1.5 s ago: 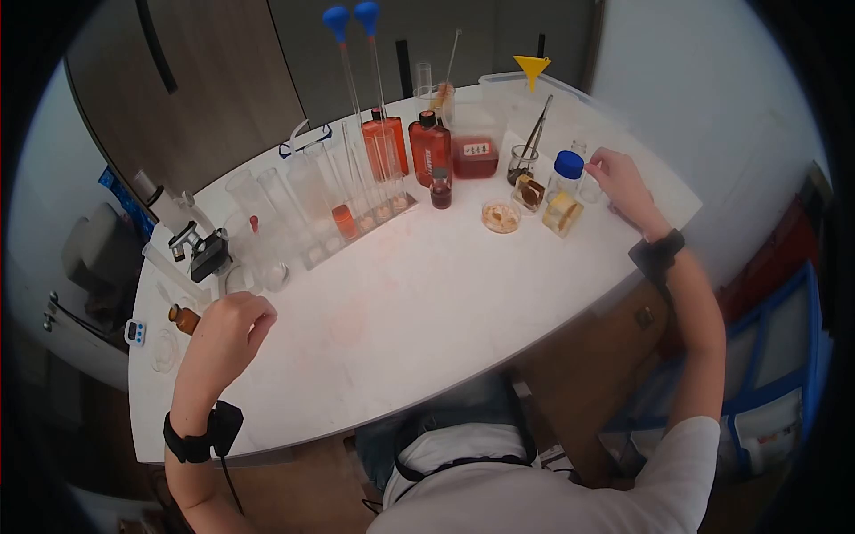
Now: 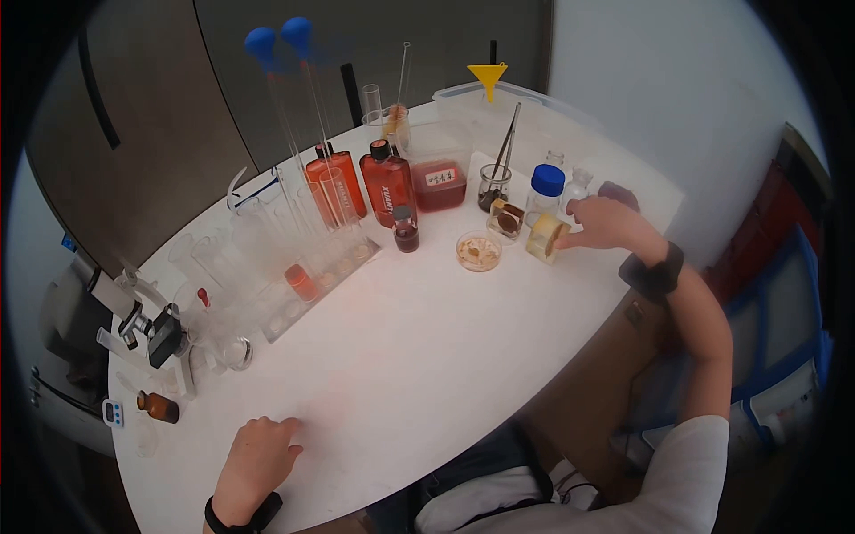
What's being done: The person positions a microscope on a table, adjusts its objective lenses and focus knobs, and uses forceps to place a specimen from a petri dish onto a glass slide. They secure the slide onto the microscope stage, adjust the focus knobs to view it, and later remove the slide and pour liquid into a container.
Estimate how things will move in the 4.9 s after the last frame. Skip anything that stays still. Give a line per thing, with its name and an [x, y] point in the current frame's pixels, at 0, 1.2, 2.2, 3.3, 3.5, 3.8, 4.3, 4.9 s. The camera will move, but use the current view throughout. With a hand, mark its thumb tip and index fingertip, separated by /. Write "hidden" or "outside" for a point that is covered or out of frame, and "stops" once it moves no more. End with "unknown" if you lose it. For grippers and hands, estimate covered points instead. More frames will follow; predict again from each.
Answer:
yellow resin specimen block: [545, 236] [610, 206] [582, 246] [526, 254] stops
clear resin block with brown specimen: [505, 219] [505, 219] [505, 219] [531, 196] [515, 213] [536, 186] [622, 206] [620, 205]
left hand: [300, 455]/[296, 434] [304, 457]/[301, 426] [302, 460]/[302, 426] [296, 455]/[300, 419] [297, 457]/[301, 422] [314, 430]/[316, 403] [440, 262]/[438, 252] [474, 215]/[468, 217]
right hand: [564, 247]/[585, 219] [624, 215]/[620, 201] [588, 256]/[602, 243] [546, 195]/[558, 200] [529, 212]/[541, 212] [550, 190]/[560, 192] [628, 209]/[639, 214] [627, 209]/[638, 213]

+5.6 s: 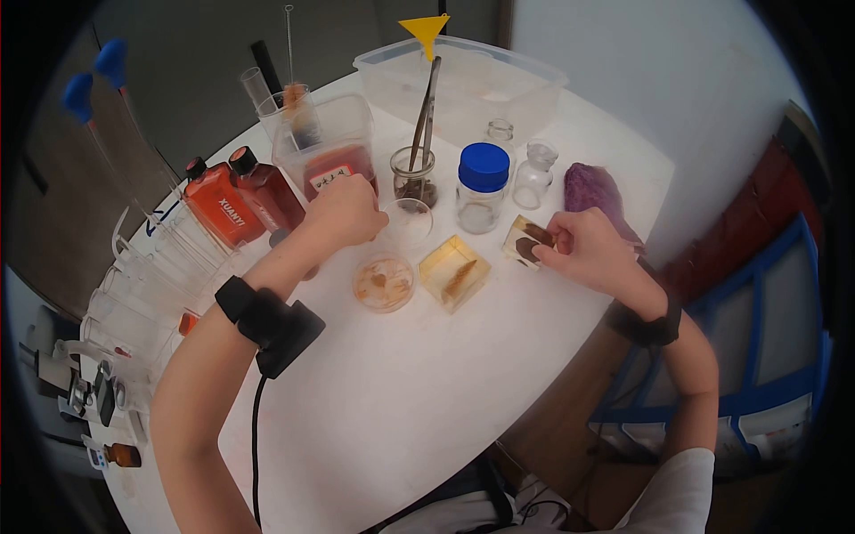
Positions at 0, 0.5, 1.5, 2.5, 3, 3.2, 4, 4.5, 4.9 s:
clear resin block with brown specimen: [528, 243] [521, 242] [521, 242] [521, 242] [521, 242] [521, 242] [520, 243] [519, 244] [510, 244]
clear petri dish lid: [406, 222] [408, 223] [590, 199] [601, 196] [563, 187] [438, 229] [359, 236] stops
left hand: [371, 224]/[368, 227] [365, 223]/[356, 223] [340, 259]/[319, 275] [305, 341]/[297, 332] [290, 399]/[283, 387] [279, 407]/[274, 395] [272, 484]/[263, 465] [296, 466]/[289, 448] [349, 391]/[339, 372]
right hand: [542, 248]/[557, 242] [525, 215]/[533, 221] [605, 193]/[611, 191] [619, 194]/[623, 193] [585, 169]/[606, 174] [452, 204]/[476, 195] [377, 199]/[394, 195] [541, 253]/[561, 237] [527, 253]/[543, 242]

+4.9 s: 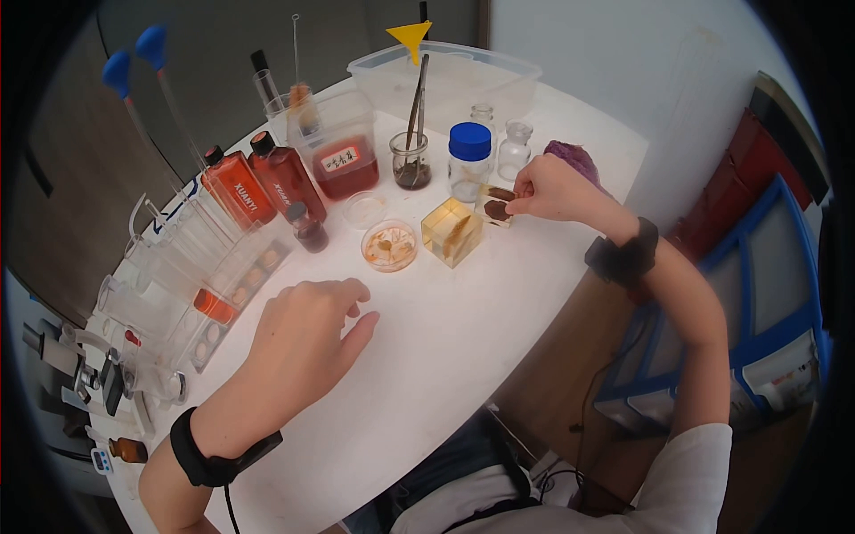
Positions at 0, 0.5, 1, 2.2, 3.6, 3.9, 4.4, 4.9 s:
yellow resin specimen block: [452, 232] [452, 232] [455, 229] [457, 229] [405, 215] [428, 197] [417, 179] [416, 232]
clear resin block with brown specimen: [498, 206] [505, 216] [508, 224] [564, 174] hidden [492, 224] [516, 218] [554, 192]
left hand: [368, 323]/[357, 308] [456, 276]/[427, 208] [451, 260]/[424, 221] [451, 258]/[421, 228] [398, 238]/[385, 205] [431, 217]/[397, 193] [415, 192]/[386, 202] [421, 250]/[380, 230]
right hand: [513, 210]/[527, 201] [540, 229]/[537, 219] [543, 230]/[545, 227] [583, 167]/[590, 185] unknown

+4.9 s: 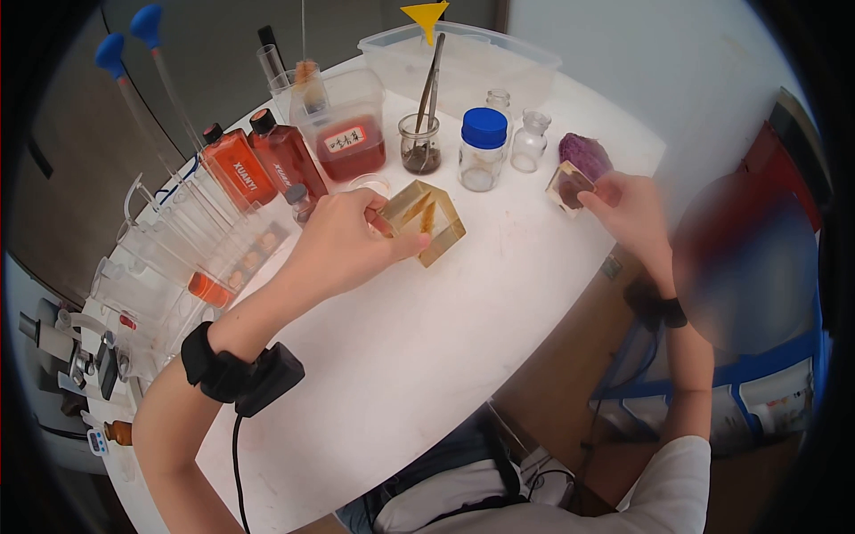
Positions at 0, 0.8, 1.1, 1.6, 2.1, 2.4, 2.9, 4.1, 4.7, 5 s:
yellow resin specimen block: [422, 222] [387, 248] [373, 251] [346, 257] [337, 258] [330, 259] [352, 238] [429, 179] stops
clear resin block with brown specimen: [570, 188] [603, 171] [577, 220] [453, 205] [423, 182] [420, 181] [540, 230] [475, 190] stops
purple cloth: [585, 156] [585, 156] [565, 231] [452, 228] [420, 211] [418, 209] [518, 240] [593, 171] stops
left hand: [426, 244]/[384, 218] [387, 273]/[343, 241] [366, 276]/[327, 243] [340, 283]/[306, 247] [330, 283]/[300, 252] [326, 286]/[294, 252] [345, 261]/[312, 231] [429, 208]/[397, 178] [311, 257]/[310, 239] [310, 253]/[313, 243]
right hand: [588, 194]/[603, 198] [614, 179]/[632, 189] [597, 229]/[622, 224] [469, 209]/[490, 202] [425, 184]/[455, 178] [425, 187]/[458, 178] [557, 239]/[581, 234] [488, 195]/[511, 195] [530, 225]/[551, 221] [545, 237]/[560, 234]

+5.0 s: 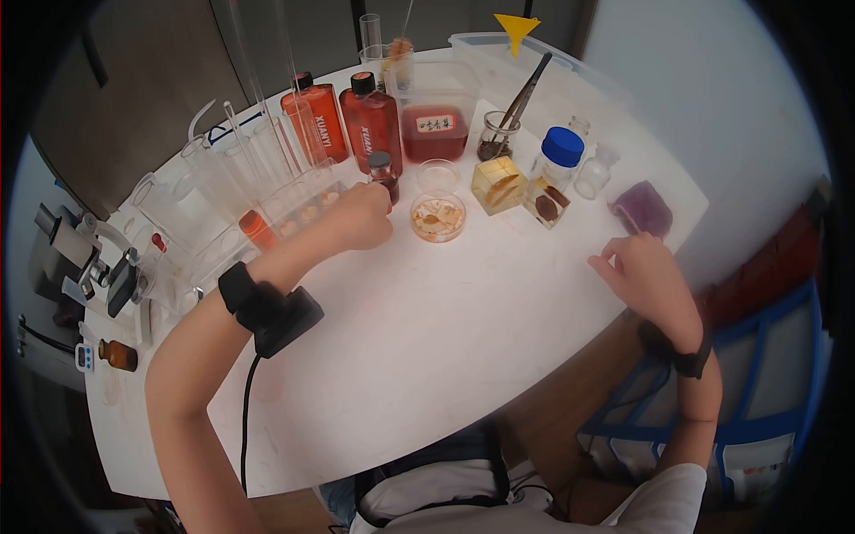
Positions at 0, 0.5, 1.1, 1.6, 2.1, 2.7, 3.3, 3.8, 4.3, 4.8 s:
translucent plastic wash bottle: hidden [218, 179] [218, 179] [218, 179] [218, 179] [218, 179] [218, 179] [217, 184] [202, 169] [208, 186]
left hand: [378, 221]/[380, 212] [211, 321]/[207, 331] [170, 456]/[172, 462] [215, 382]/[205, 374] [150, 344]/[147, 346] [119, 244]/[92, 204] [171, 147]/[165, 140] [207, 168]/[195, 164] [188, 149]/[180, 149] [174, 171]/[166, 168]
right hand: [599, 260]/[612, 261] [576, 275]/[596, 277] [535, 289]/[552, 283] [540, 244]/[561, 246] [488, 184]/[506, 197] [392, 165]/[411, 173] [416, 172]/[421, 166] [409, 200]/[411, 196] [401, 220]/[405, 209] [397, 230]/[406, 224]

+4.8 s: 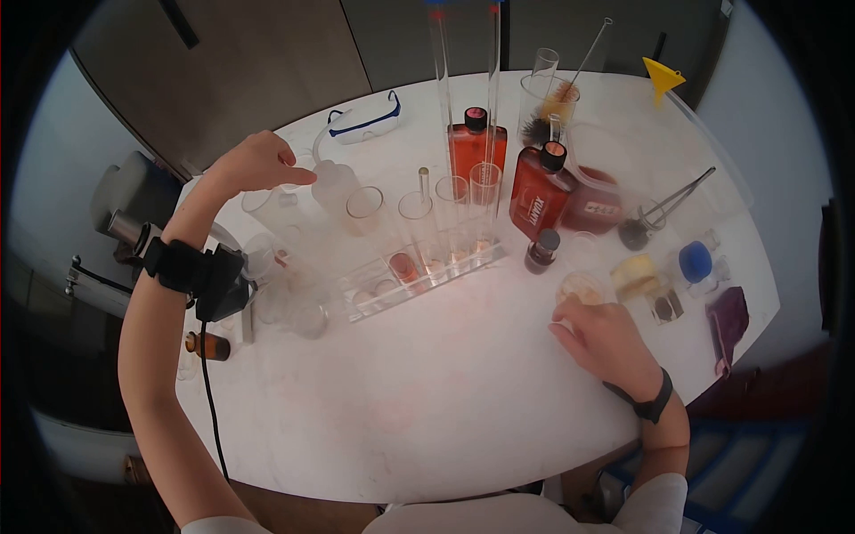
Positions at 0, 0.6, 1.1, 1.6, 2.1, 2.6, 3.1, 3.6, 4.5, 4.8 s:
white and black microscope: [154, 244] [154, 244] [154, 244] [154, 244] [154, 244] [154, 244] [177, 296] [161, 336] [278, 485] [348, 407]
left hand: [305, 183]/[289, 171] [221, 382]/[222, 368] [224, 444]/[232, 432] [234, 451]/[242, 437] [228, 447]/[230, 427] [208, 351]/[230, 345] [216, 308]/[230, 303] [213, 340]/[225, 330] [291, 440]/[304, 425] [355, 412]/[362, 389]
right hand: [558, 327]/[566, 322] [639, 255]/[646, 256] [644, 218]/[652, 236] [413, 337]/[453, 346] [354, 320]/[398, 336] [345, 338]/[385, 347] [379, 373]/[418, 375] [415, 395]/[452, 388] [518, 412]/[528, 385] [527, 390]/[537, 367]

